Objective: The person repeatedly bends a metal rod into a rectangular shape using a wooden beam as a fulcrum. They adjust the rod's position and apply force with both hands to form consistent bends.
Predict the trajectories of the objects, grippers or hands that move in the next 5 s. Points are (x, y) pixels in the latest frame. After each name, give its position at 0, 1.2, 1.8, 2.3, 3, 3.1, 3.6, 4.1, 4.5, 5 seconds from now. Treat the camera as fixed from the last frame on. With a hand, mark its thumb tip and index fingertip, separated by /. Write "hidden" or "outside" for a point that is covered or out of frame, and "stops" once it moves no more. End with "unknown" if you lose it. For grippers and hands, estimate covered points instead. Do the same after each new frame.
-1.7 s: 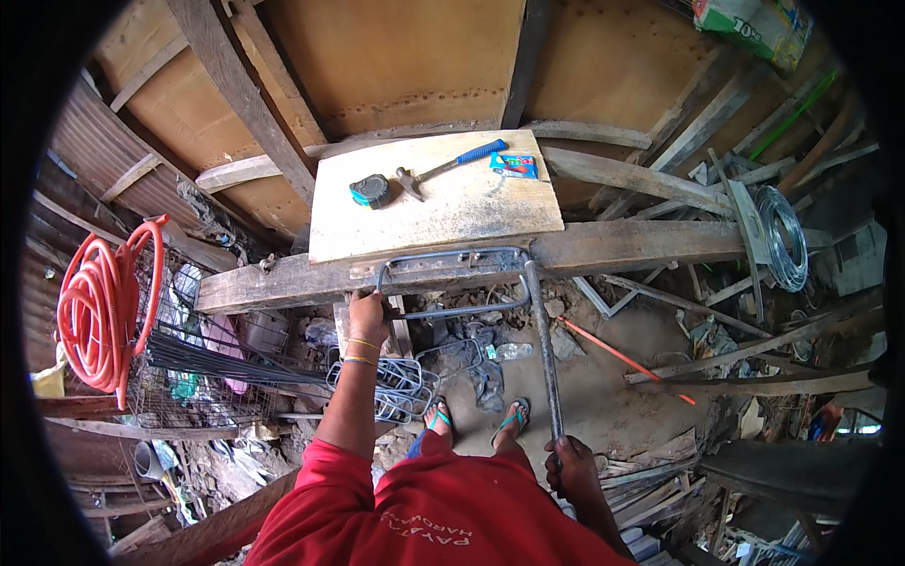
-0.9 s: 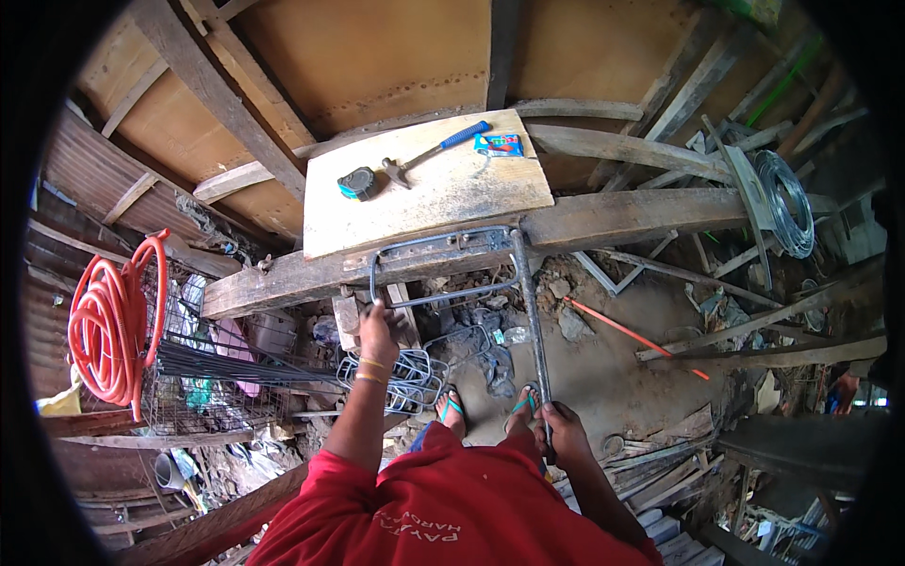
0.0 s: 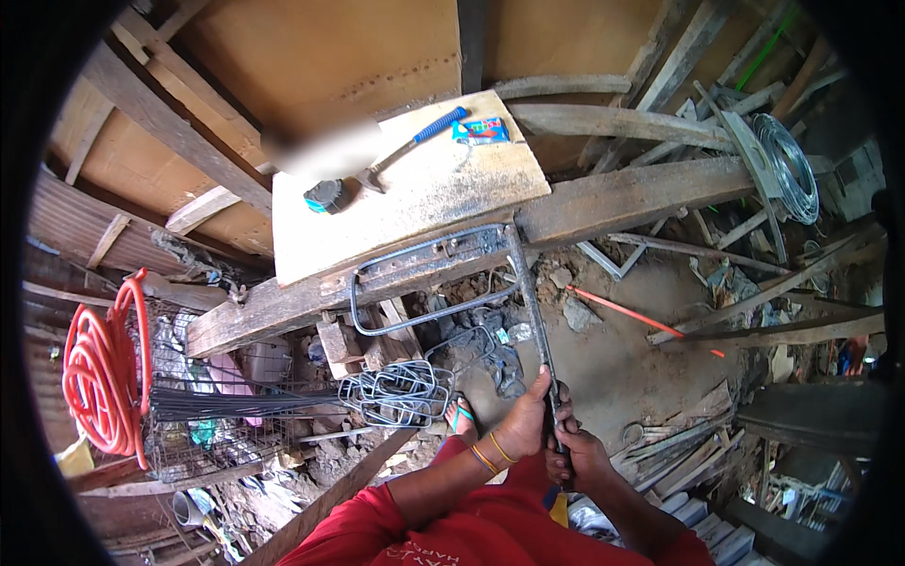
dark steel pipe: (542, 340) (533, 350) (535, 344) (574, 350) (613, 278) (611, 239) (656, 195) (597, 259) (580, 283) (616, 304)
rebar bent into a rectangular loop: (434, 279) (436, 276) (432, 279) (413, 265) (462, 340) (482, 327) (506, 307) (506, 312) stops
left hand: (546, 366)/(562, 398) (352, 298)/(363, 300) (359, 300)/(366, 302) (335, 277)/(343, 280) (407, 360)/(422, 379) (437, 355)/(455, 374) (477, 346)/(489, 364) (471, 346)/(485, 367) stops
right hand: (558, 429)/(555, 446) (529, 454)/(528, 464) (525, 445)/(531, 458) (623, 473)/(602, 445) (682, 342)/(696, 331) (681, 264)/(697, 250) (720, 218)/(729, 205) (660, 331)/(659, 349) (633, 343)/(636, 366) (645, 385)/(644, 406)

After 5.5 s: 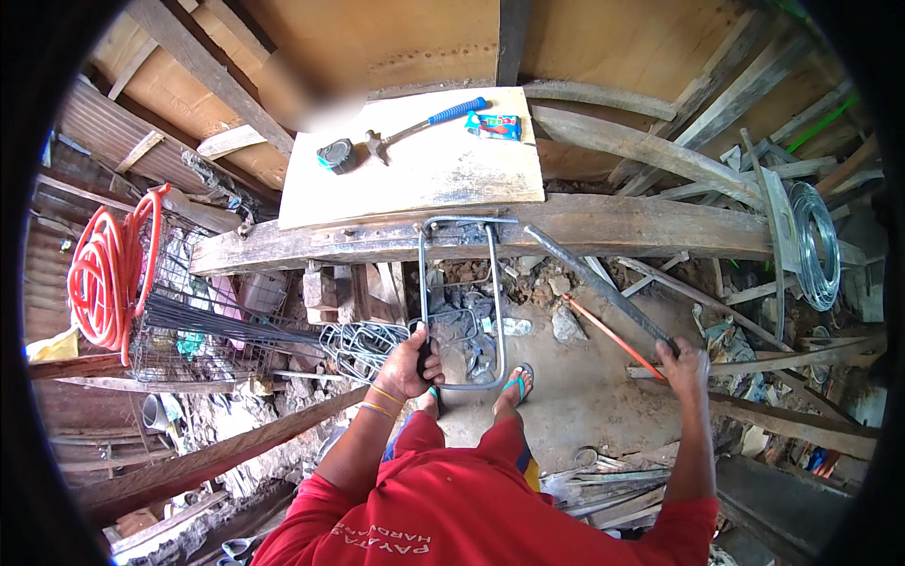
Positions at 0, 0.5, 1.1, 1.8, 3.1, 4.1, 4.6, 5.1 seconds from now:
dark steel pipe: (605, 289) (602, 250) (584, 234) (576, 243) (547, 314) (536, 320) (535, 317) (484, 334)
left hand: (421, 325)/(431, 349) (417, 326)/(429, 354) (420, 332)/(429, 355) (418, 327)/(427, 351) (426, 320)/(434, 346) (416, 330)/(432, 351) (578, 397)/(588, 407) (494, 415)/(479, 427)
right hand: (659, 345)/(673, 351) (670, 274)/(682, 277) (656, 242)/(669, 242) (649, 260)/(661, 259) (577, 405)/(584, 409) (565, 416)/(571, 423) (562, 429)/(563, 421) (456, 439)/(463, 436)

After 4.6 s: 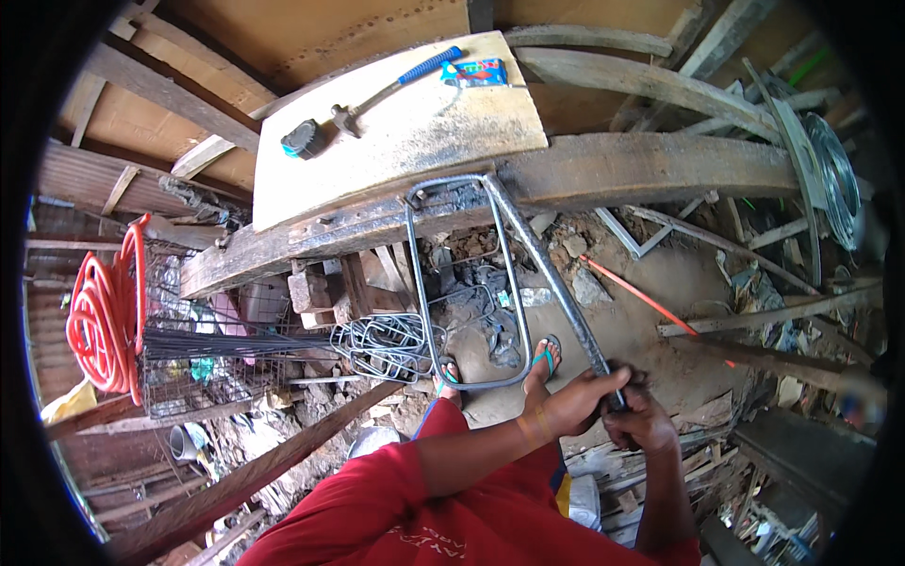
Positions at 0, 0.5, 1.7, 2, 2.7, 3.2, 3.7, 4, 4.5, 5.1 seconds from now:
dark steel pipe: (559, 286) (500, 314) (552, 289) (586, 333) (601, 348) (565, 362) (495, 377) (513, 382) (552, 388) (578, 429)
rebar bent into a rectangular loop: (468, 283) (468, 283) (420, 273) (354, 388) hidden hidden hidden hidden hidden hidden
long steel rebar rod: hidden hidden hidden hidden hidden hidden (230, 321) (230, 331) (145, 331) (263, 246)
left hand: (622, 377)/(632, 386) (524, 410)/(508, 424) (427, 360)/(443, 374) (377, 442)/(394, 450) (462, 451)/(461, 455) (296, 354)/(301, 355) (221, 311)/(219, 319) (217, 319)/(220, 323) (131, 328)/(137, 325) (120, 290)/(124, 286)
right hand: (606, 416)/(605, 406) (483, 441)/(490, 437) (645, 353)/(659, 342) (644, 376)/(656, 369) (645, 367)/(658, 362) (556, 358)/(577, 356) (491, 348)/(515, 356) (510, 376)/(532, 388) (577, 443)/(594, 449) (584, 469)/(587, 483)

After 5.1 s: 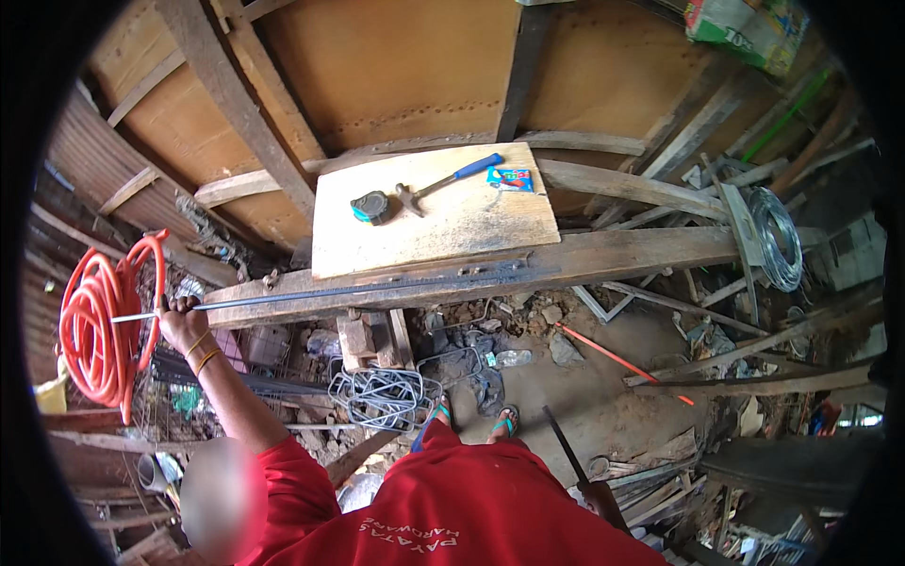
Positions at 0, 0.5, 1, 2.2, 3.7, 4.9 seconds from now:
dark steel pipe: (570, 454) (551, 462) (591, 409) (595, 328) (580, 261) (585, 266)
long steel rebar rod: (318, 291) (353, 278) (373, 279) (384, 280) stops
left hand: (157, 300)/(165, 297) (224, 282)/(232, 279) (245, 288)/(254, 292) (343, 287)/(335, 283) (338, 294)/(331, 287) (648, 290)/(653, 271)
right hand: (578, 485)/(583, 496) (553, 504)/(556, 517) (579, 486)/(581, 497) (633, 377)/(640, 382) (642, 245)/(649, 239) (651, 276)/(652, 269)

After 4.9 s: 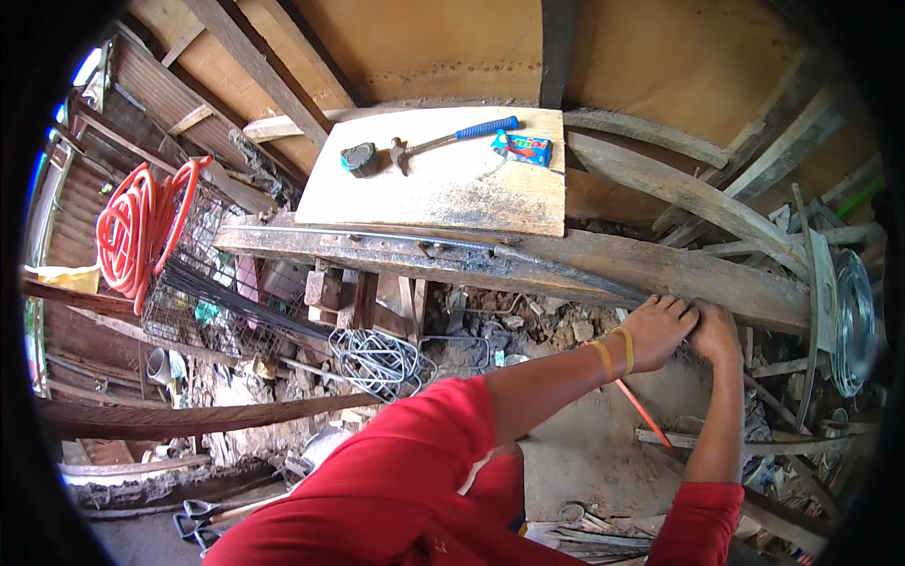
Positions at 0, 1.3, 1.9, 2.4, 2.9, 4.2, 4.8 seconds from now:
dark steel pipe: (597, 280) (523, 372) (486, 362) (480, 373) (515, 449) (566, 439) (581, 418)
long steel rebar rod: (353, 235) (353, 235) (353, 235) (353, 235) (353, 230) (238, 303) (263, 336)
left hand: (670, 340)/(686, 314) (547, 452)/(540, 465) (440, 457)/(424, 461) (343, 299)/(339, 284) (317, 234)/(316, 224) (142, 253)/(148, 242) (155, 290)/(161, 279)
right hand: (686, 321)/(692, 312) (508, 497)/(521, 504) (387, 474)/(402, 467) (417, 466)/(419, 474) (429, 533)/(441, 530) (611, 496)/(634, 498) (626, 475)/(649, 470)

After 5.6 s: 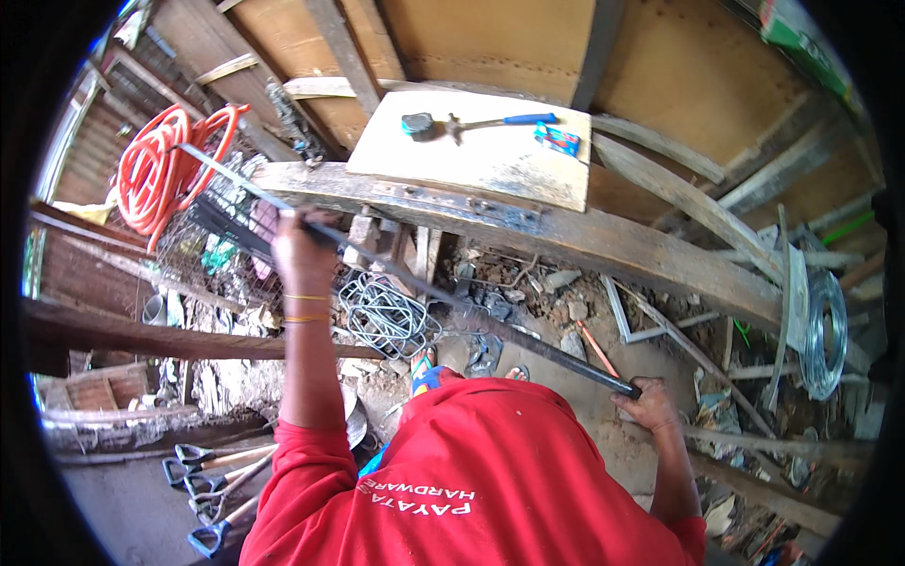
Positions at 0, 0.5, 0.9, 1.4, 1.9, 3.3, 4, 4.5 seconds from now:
dark steel pipe: (559, 357) (581, 344) (625, 278) (634, 235) (617, 253) (623, 247) (578, 313) (573, 310)
long steel rebar rod: (375, 259) (451, 274) (479, 221) (515, 195) (519, 208) stops
left hand: (296, 209)/(305, 203) (334, 239)/(321, 223) (375, 209)/(372, 207) (399, 197)/(394, 196) (397, 196)/(393, 195) (394, 190)/(389, 191) (427, 237)/(417, 225) (586, 339)/(595, 349)
right hand: (613, 399)/(631, 396) (632, 393)/(650, 391) (686, 325)/(702, 322) (689, 268)/(702, 252) (671, 274)/(680, 262) (705, 269)/(709, 277) (620, 401)/(619, 411) (614, 406)/(616, 415)

